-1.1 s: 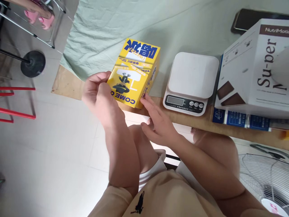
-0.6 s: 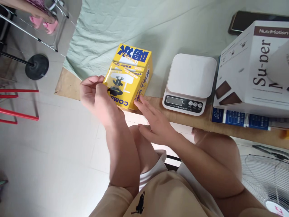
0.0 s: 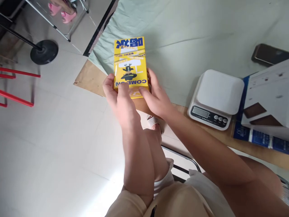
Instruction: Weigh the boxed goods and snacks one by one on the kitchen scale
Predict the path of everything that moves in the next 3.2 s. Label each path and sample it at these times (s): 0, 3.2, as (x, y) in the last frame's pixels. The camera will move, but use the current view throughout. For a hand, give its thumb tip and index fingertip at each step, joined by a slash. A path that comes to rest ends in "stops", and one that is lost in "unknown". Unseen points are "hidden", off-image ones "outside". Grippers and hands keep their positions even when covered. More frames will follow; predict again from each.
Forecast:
yellow COME ON box: (131, 65) (86, 72)

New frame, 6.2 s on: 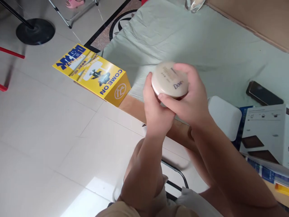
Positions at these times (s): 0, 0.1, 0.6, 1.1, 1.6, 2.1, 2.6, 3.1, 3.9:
cream Dove jar: (170, 83) (154, 79) (133, 60) (131, 57) stops
white Super Meal box: (266, 136) (266, 136) (266, 136) (266, 136) (266, 136) outside outside (264, 114) (265, 119)
left hand: (181, 91)/(155, 71) (167, 89)/(145, 73) (136, 94)/(140, 87) (145, 92)/(149, 91) (254, 130)/(260, 133) outside/(281, 132) outside unknown
right hand: (161, 96)/(171, 68) (149, 90)/(154, 65) (129, 73)/(130, 50) (167, 103)/(165, 91) (271, 194)/(285, 195) outside outside (286, 188)/(276, 168) (276, 173)/outside

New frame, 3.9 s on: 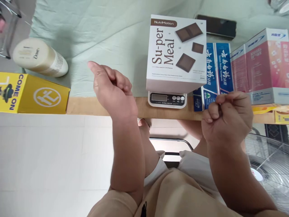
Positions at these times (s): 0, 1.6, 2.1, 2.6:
yellow COME ON box: (32, 93) (32, 93) (32, 85) (28, 90)
white Super Meal box: (176, 54) (88, 83) (86, 85) (85, 86)
left hand: (93, 58)/(111, 82) outside (16, 115)/outside (10, 126)/(23, 133)
right hand: (216, 104)/(228, 99) (109, 102)/(109, 91) unknown

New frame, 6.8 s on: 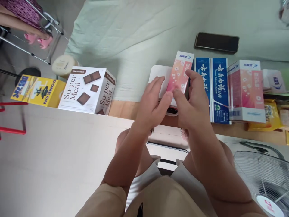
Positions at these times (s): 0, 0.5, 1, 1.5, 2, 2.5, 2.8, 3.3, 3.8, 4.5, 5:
pink toothpaste box: (180, 77) (171, 73) (155, 71) (133, 66) (126, 63) (108, 60) (105, 65) (102, 68) (106, 67) stops
pink toothpaste box: (247, 90) (247, 90) (247, 90) (247, 90) (247, 90) (247, 90) (247, 90) (247, 90) (247, 90) (247, 90) (254, 76)
left hand: (171, 91)/(169, 79) (168, 89)/(174, 87) (154, 87)/(154, 81) (129, 81)/(127, 76) (119, 81)/(120, 76) (114, 81)/(117, 76) (110, 82)/(114, 77) (113, 82)/(116, 73) (119, 81)/(126, 77) (255, 97)/(263, 90) (287, 90)/(275, 82)

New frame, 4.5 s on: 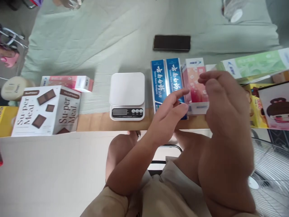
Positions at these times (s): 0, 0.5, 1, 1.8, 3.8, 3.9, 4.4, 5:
pink toothpaste box: (196, 86) (196, 76) (154, 66) (122, 87) (124, 72) (126, 76) (101, 72) (87, 72)
left hand: (184, 100)/(191, 92) (208, 91)/(205, 82) unknown
right hand: (208, 80)/(197, 80) (198, 94)/(195, 92) (150, 105)/(147, 99) (133, 93)/(132, 88) (121, 99)/(121, 85) (120, 100)/(125, 82) (92, 83)/(93, 72) (81, 73)/(73, 73)

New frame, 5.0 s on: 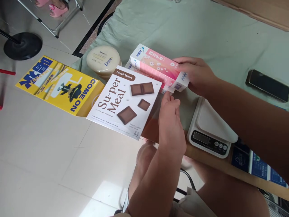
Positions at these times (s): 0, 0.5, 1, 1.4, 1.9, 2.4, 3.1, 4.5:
pink toothpaste box: (159, 66) (150, 68) (150, 65) (140, 60) stops
green toothpaste box: outside outside outside outside outside outside outside (222, 109)
left hand: (171, 100)/(166, 91) (172, 98)/(168, 83) (175, 101)/(170, 91) (286, 145)/outside outside outside outside (240, 127)/(218, 109)
right hand: (175, 70)/(169, 66) (166, 70)/(158, 67) (189, 51)/(181, 58) outside outside outside outside (268, 162)/(267, 156)

